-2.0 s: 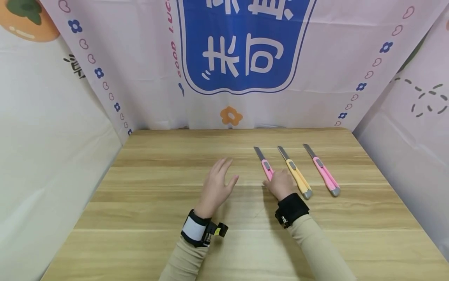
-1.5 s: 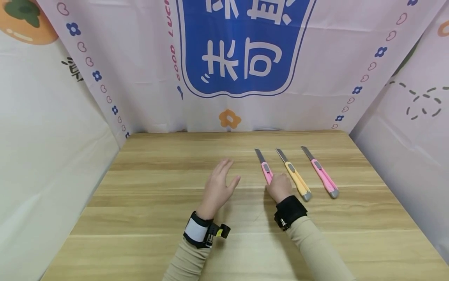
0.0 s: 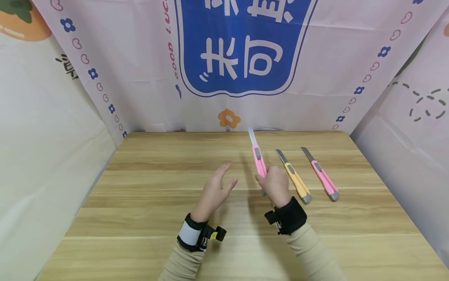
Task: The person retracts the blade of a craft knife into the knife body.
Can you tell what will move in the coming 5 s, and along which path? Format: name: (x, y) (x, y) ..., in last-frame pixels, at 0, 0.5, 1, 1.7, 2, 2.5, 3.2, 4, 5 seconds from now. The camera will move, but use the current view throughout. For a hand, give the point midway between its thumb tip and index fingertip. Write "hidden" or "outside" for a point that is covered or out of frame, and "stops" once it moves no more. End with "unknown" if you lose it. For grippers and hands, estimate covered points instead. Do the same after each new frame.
pink craft knife: (260, 162) (255, 158) (251, 155) (244, 156) (245, 155) (242, 159) (249, 168) (253, 170) (253, 171)
left hand: (229, 171) (238, 175) (242, 177) (240, 181) (240, 180) (241, 184) (246, 194) (248, 198) (247, 198)
right hand: (253, 177) (248, 171) (243, 170) (237, 173) (237, 171) (238, 166) (240, 160) stops

